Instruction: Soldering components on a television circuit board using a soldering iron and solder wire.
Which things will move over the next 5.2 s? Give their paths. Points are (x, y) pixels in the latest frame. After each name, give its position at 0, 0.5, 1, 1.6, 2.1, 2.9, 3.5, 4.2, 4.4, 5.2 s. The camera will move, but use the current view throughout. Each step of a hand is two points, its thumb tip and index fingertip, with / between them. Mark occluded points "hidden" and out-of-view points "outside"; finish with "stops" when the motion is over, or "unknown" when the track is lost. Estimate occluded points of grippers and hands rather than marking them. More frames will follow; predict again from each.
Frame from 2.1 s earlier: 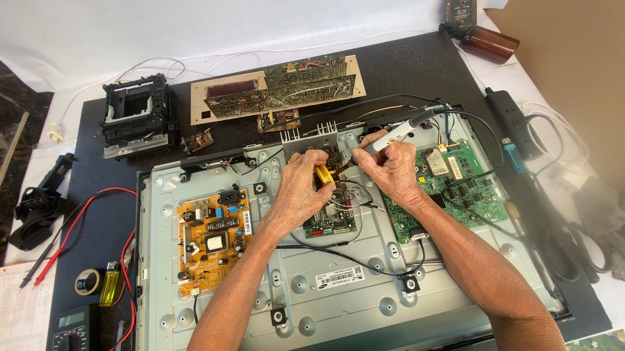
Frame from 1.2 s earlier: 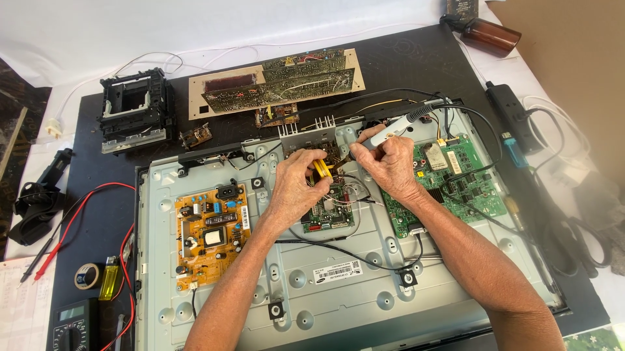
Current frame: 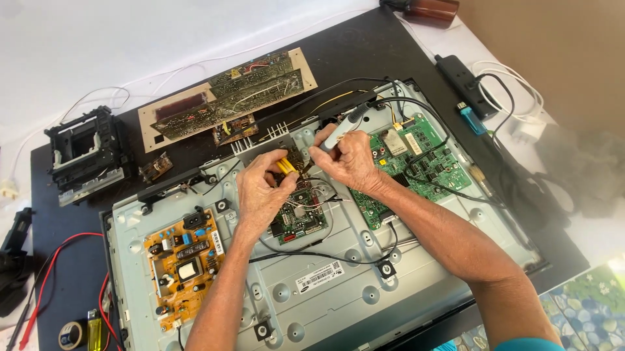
grey soldering iron: (339, 133) (341, 131) (349, 128) (351, 127) (343, 133) (348, 129) (344, 132) (348, 132) (346, 135) (337, 151)
right hand: (313, 149)/(318, 145) (317, 149)/(320, 147) (320, 139)/(323, 139) (320, 138)/(325, 138) (316, 144)/(320, 142) (318, 140)/(323, 141) (316, 143)/(321, 142) (318, 146)/(322, 147) (317, 149)/(320, 149) (311, 161)/(314, 162)

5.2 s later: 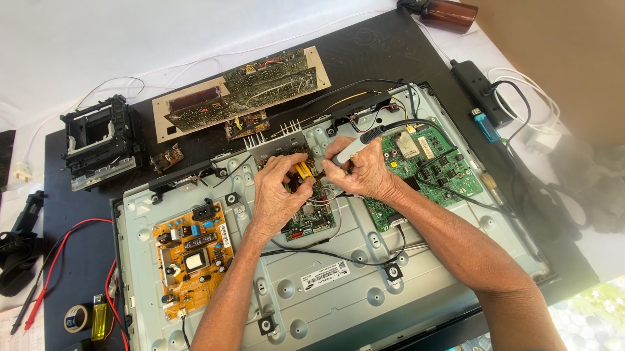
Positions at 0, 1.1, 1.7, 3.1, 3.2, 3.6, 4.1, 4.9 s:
grey soldering iron: (350, 151) (349, 149) (348, 148) (354, 139) (354, 138) (354, 141) (354, 143) (351, 146)

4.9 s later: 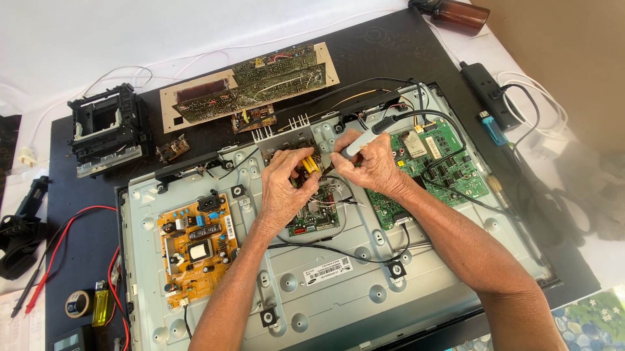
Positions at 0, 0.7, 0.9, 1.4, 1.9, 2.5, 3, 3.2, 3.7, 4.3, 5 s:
grey soldering iron: (359, 142) (359, 141) (359, 140) (364, 137) (363, 136) (362, 138) (362, 138) (363, 136) (362, 136) (363, 130) (366, 130)

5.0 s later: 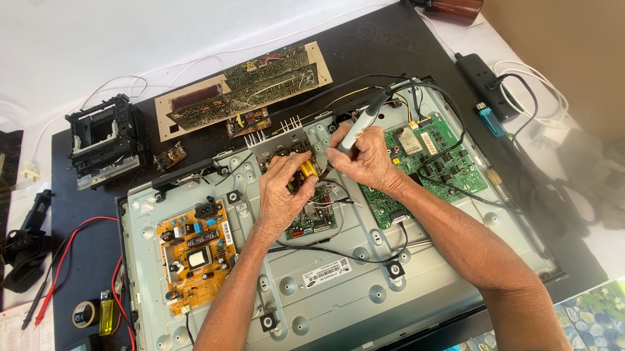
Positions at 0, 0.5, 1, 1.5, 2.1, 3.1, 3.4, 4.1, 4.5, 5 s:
yellow solder wire spool: (309, 169) (303, 167) (298, 187) (304, 256) (332, 292) (367, 206) (368, 201) (366, 191) (362, 189) (359, 190)
grey soldering iron: (356, 130) (370, 115) (407, 104) (460, 200) (391, 307) (481, 178) (469, 152) (466, 177) (462, 180) (453, 184)
left hand: (315, 176)/(309, 153) (312, 171)/(303, 147) (305, 198)/(295, 167) (304, 270)/(293, 238) (335, 310)/(322, 273) (377, 216)/(362, 190) (379, 209)/(364, 182) (377, 200)/(365, 176) (371, 197)/(358, 174) (368, 197)/(356, 175)
right hand: (327, 147)/(328, 148) (332, 138)/(333, 141) (366, 124)/(359, 124) (424, 207)/(416, 200) (355, 288)/(349, 277) (454, 169)/(435, 176) (430, 170)/(432, 154) (434, 180)/(441, 172) (430, 185)/(437, 175) (420, 191)/(427, 180)

